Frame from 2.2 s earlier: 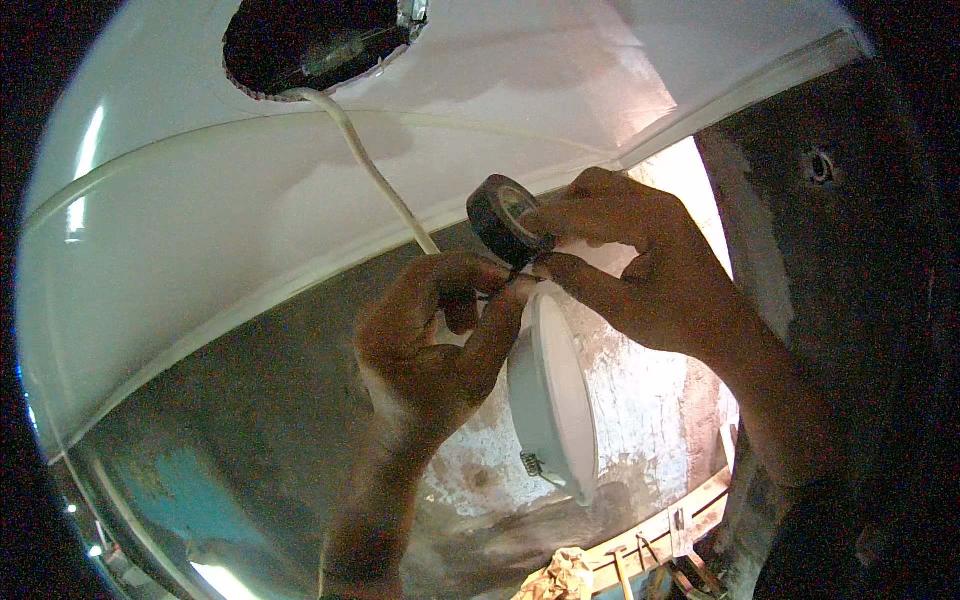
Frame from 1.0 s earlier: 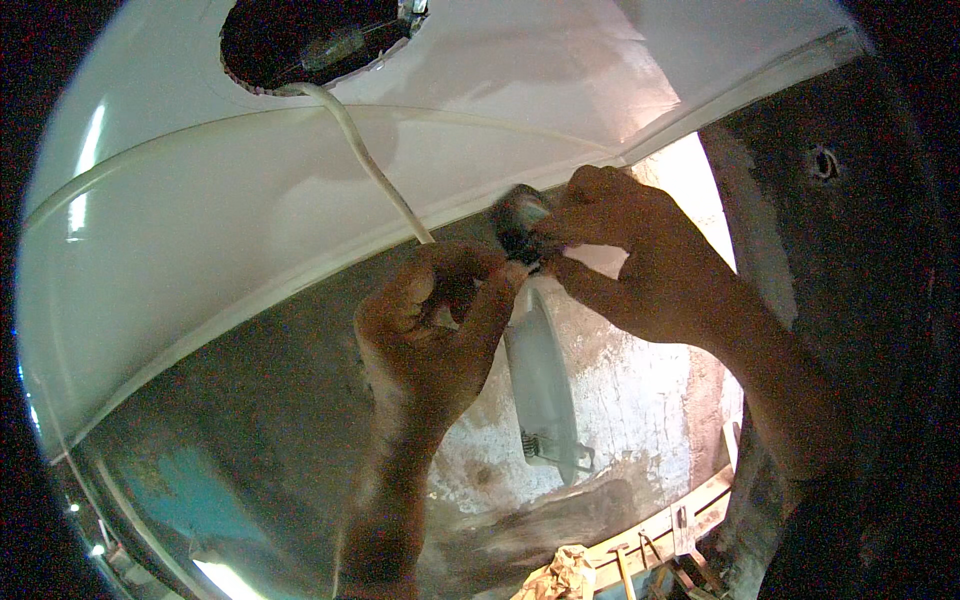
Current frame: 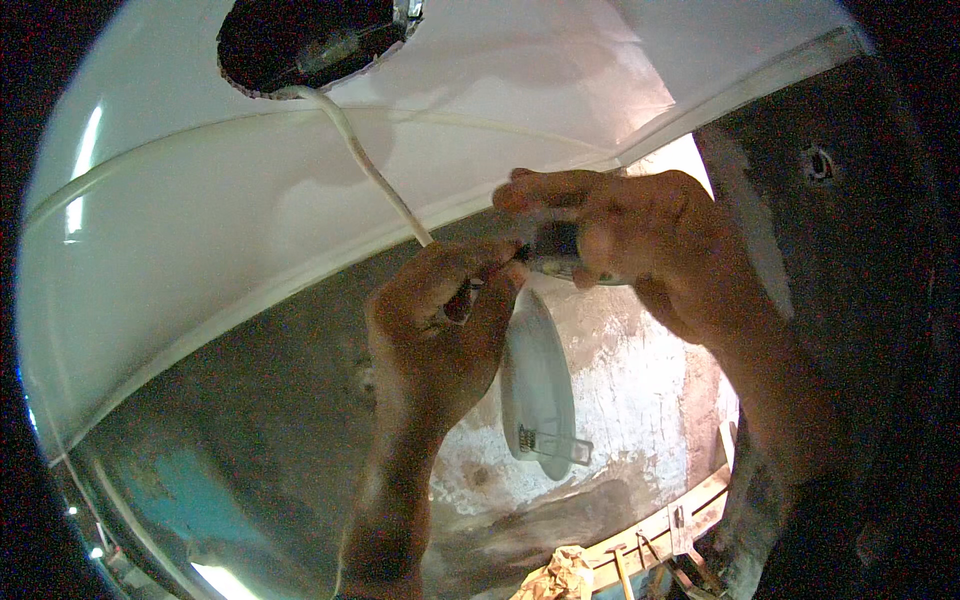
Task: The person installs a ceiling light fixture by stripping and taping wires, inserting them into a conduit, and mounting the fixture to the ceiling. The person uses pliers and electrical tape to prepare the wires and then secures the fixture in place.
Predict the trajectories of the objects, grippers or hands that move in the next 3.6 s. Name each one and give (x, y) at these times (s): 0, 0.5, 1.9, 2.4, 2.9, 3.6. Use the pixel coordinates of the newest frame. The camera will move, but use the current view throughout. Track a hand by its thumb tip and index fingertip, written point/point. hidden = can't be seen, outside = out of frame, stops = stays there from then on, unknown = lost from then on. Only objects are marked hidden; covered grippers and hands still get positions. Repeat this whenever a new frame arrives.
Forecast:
black electrical tape roll: (564, 252) (573, 260) (480, 217) (477, 252) (510, 250) (494, 204)
round white downlight: (537, 382) (535, 384) (532, 391) (524, 362) (470, 365) (511, 353)
white power cable: (367, 165) (371, 163) (347, 158) (357, 141) (347, 133) (358, 120)
left hand: (512, 271)/(498, 252) (514, 263)/(505, 253) (471, 258)/(454, 272) (498, 254)/(464, 240) (448, 208)/(441, 242) (484, 232)/(459, 207)
right hand: (578, 249)/(536, 218) (574, 295)/(542, 237) (532, 258)/(498, 230) (499, 248)/(468, 208) (559, 288)/(525, 254) (548, 239)/(495, 188)

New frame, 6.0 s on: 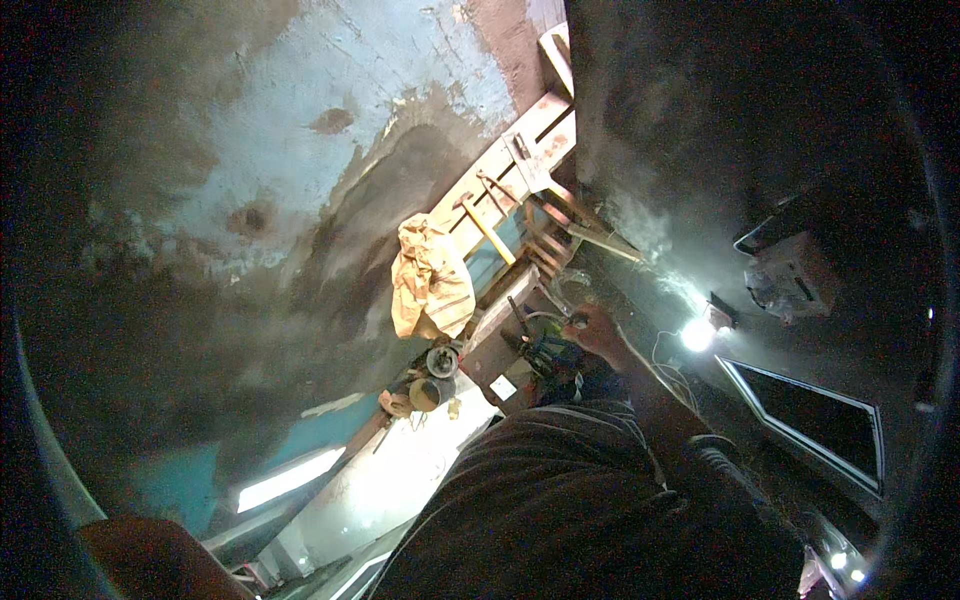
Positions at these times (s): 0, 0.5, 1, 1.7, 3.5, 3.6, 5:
black electrical tape roll: (579, 319) (541, 337) (502, 354) stops
blue-handled pliers: (543, 360) (543, 360) (543, 360) (543, 360) (529, 346) (525, 344) (518, 340)
white cable sheath piece: hidden hidden hidden (550, 298) (487, 308) (487, 309) (479, 374)
right hand: (560, 333)/(568, 322) (487, 368)/(485, 361) (530, 337)/(523, 324) (554, 323)/(551, 318) (535, 361)/(525, 346) (532, 360)/(522, 342) (526, 356)/(503, 309)

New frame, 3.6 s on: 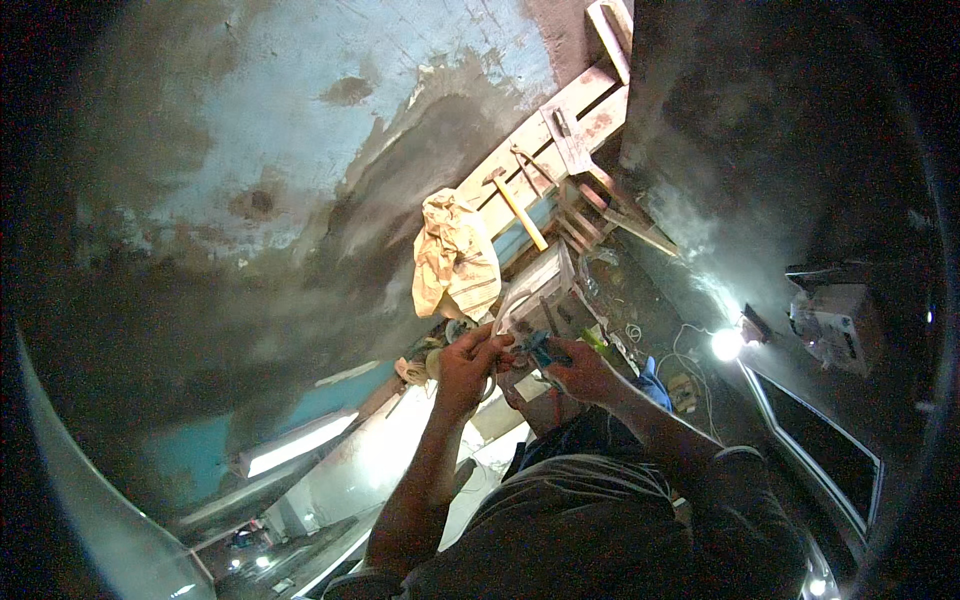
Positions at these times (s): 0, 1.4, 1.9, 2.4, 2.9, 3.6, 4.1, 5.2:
blue-handled pliers: (543, 351) (534, 353) (544, 350) (549, 358) (549, 363) (546, 360) (552, 365) (571, 365)
white cable sheath piece: (504, 315) (491, 386) (510, 378) (510, 372) (515, 368) (514, 371) (511, 364) (493, 339)
left hand: (499, 340)/(501, 329) (511, 329)/(521, 332) (515, 321)/(533, 329) (489, 289)/(508, 292) (490, 293)/(498, 296) (501, 317)/(510, 324) (514, 323)/(521, 334) (499, 371)/(504, 362)
right hand: (548, 371)/(540, 350) (540, 372)/(521, 320) (542, 369)/(540, 349) (560, 378)/(543, 341) (567, 377)/(536, 332) (560, 374)/(542, 330) (562, 376)/(536, 333) (575, 383)/(580, 351)

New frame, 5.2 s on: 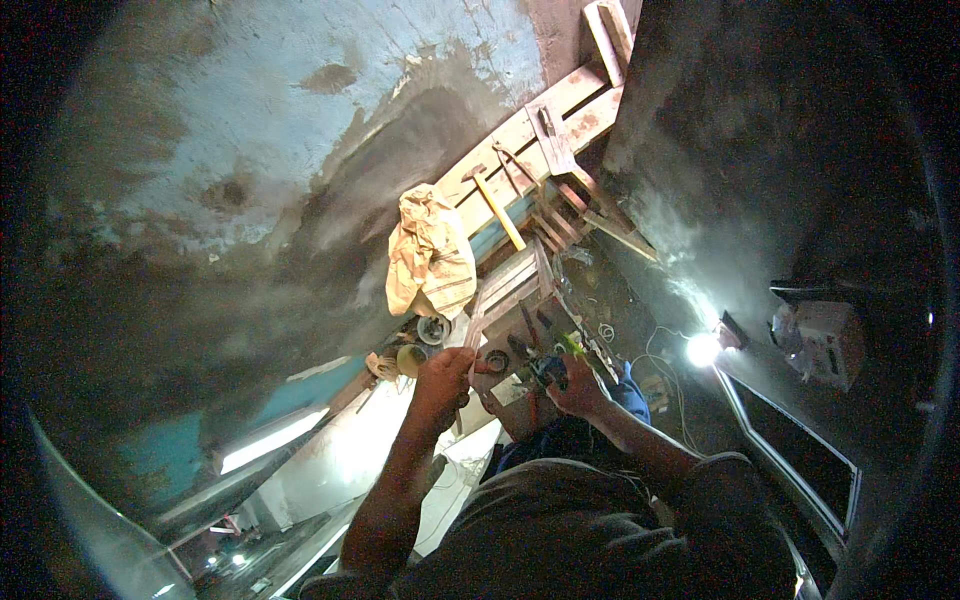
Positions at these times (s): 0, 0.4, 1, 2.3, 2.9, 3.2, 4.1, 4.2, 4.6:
white cable sheath piece: (470, 342) (503, 378) (511, 392) (508, 387) (603, 302) (601, 288) (633, 276) (625, 275) (562, 302)
white cable sheath piece: hidden hidden hidden (487, 353) (452, 367) (464, 384) (414, 374) (361, 382) hidden
left hand: (475, 375)/(480, 366) (504, 391)/(502, 401) (513, 397)/(506, 403) (481, 347)/(486, 348) (447, 357)/(453, 348) (455, 370)/(464, 366) (399, 361)/(410, 358) (354, 371)/(359, 367) (110, 502)/(112, 492)
right hand: (551, 386)/(557, 354) (550, 376)/(565, 342) (526, 394)/(515, 379) (514, 402)/(508, 394) (604, 321)/(605, 322) (603, 294)/(595, 296) (621, 296)/(622, 298) (607, 302)/(608, 303) (564, 320)/(574, 319)

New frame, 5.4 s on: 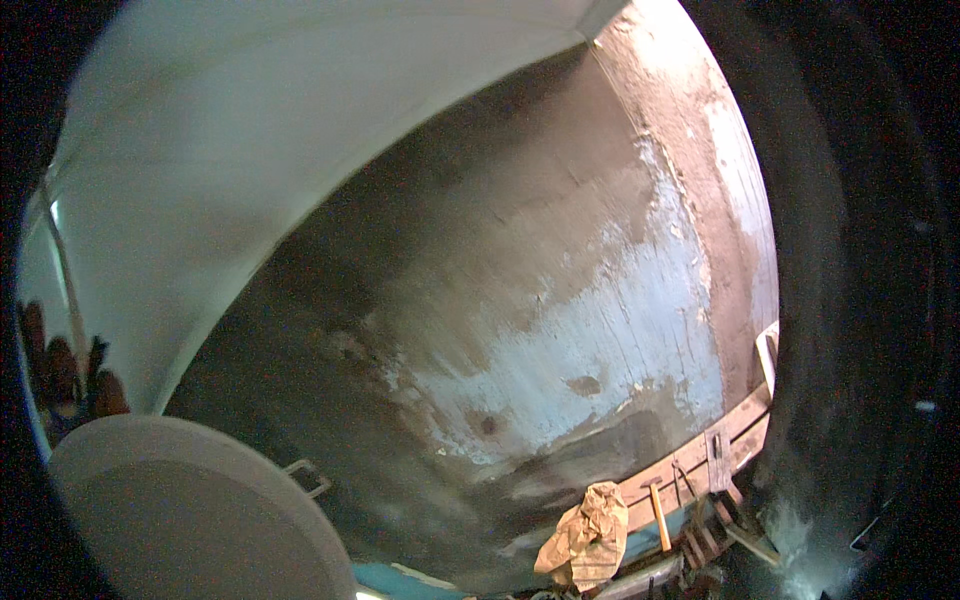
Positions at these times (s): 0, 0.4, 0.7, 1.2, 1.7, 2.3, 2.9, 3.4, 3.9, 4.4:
round white downlight: (202, 517) (324, 451) (357, 409) (398, 402) (404, 402) (414, 413) (479, 440) (466, 440) (466, 440) (419, 430)
white power cable: (66, 277) (79, 227) (96, 225) (98, 220) (101, 223) (82, 236) (84, 233) (69, 250) hidden (56, 297)
white cable sheath piece: (681, 521) (667, 421) (608, 234) (442, 181) (421, 213) (382, 256) (397, 263) (390, 275) stops
white cable sheath piece: hidden (136, 364) (198, 341) (206, 336) (214, 344) (178, 341) (181, 370) (151, 406) hidden (109, 286)
left hand: (145, 399)/(140, 372) (184, 335)/(177, 296) (231, 314)/(230, 295) (234, 303)/(237, 291) (242, 317)/(238, 303) (217, 360)/(216, 336) (216, 355)/(196, 326) (163, 367)/(146, 294) unknown
right hand: (671, 560)/(677, 560) (683, 452)/(687, 452) (582, 266)/(572, 222) (369, 208)/(311, 171) (326, 249)/(297, 222) (242, 291)/(256, 260) (185, 326)/(282, 295) (115, 235)/(203, 195) unknown

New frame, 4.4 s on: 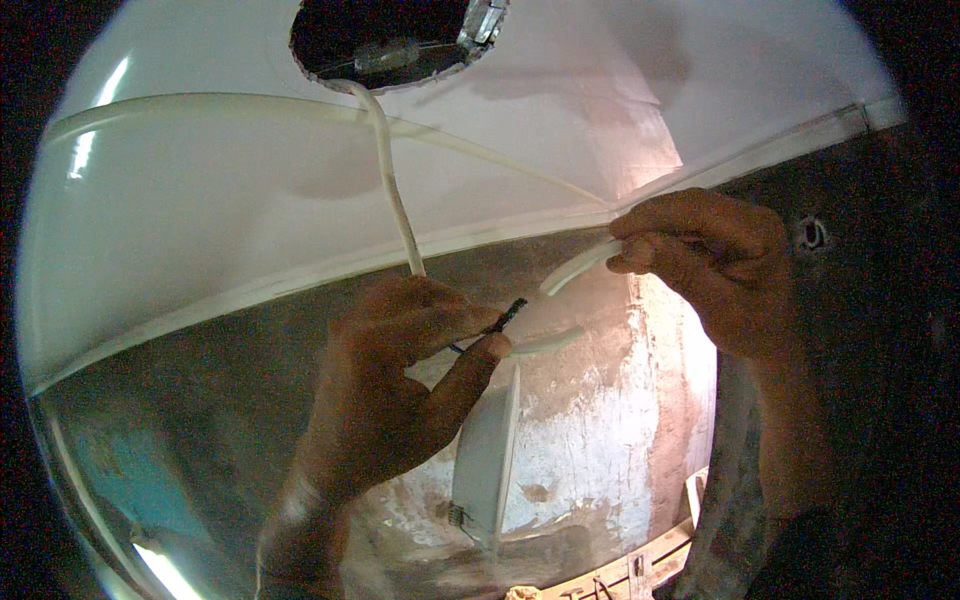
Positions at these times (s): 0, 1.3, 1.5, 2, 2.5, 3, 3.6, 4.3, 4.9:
round white downlight: (486, 457) (494, 446) (495, 454) (492, 450) (505, 453) (494, 444) (505, 445) (545, 395) (440, 277)
white power cable: (390, 177) (399, 182) (400, 181) (401, 186) (406, 185) (410, 189) (402, 190) (425, 152) (387, 113)
white cable sheath piece: (549, 342) (549, 342) (549, 342) (549, 342) (549, 342) hidden hidden (584, 258) (500, 147)
white cable sheath piece: (585, 262) (556, 284) (557, 285) (546, 301) (563, 289) (554, 289) (523, 289) (540, 213) (409, 120)
left hand: (491, 345)/(490, 313) (485, 343)/(487, 318) (499, 341)/(499, 314) (496, 338)/(494, 316) (495, 339)/(494, 310) (472, 349)/(469, 328) (469, 341)/(464, 323) (494, 277)/(486, 261) (405, 182)/(391, 163)
right hand: (641, 256)/(631, 230) (571, 283)/(561, 272) (560, 275)/(563, 284) (550, 283)/(553, 294) (532, 293)/(532, 294) (531, 311)/(539, 297) (518, 300)/(525, 293) (604, 195)/(586, 205) (487, 180)/(458, 182)

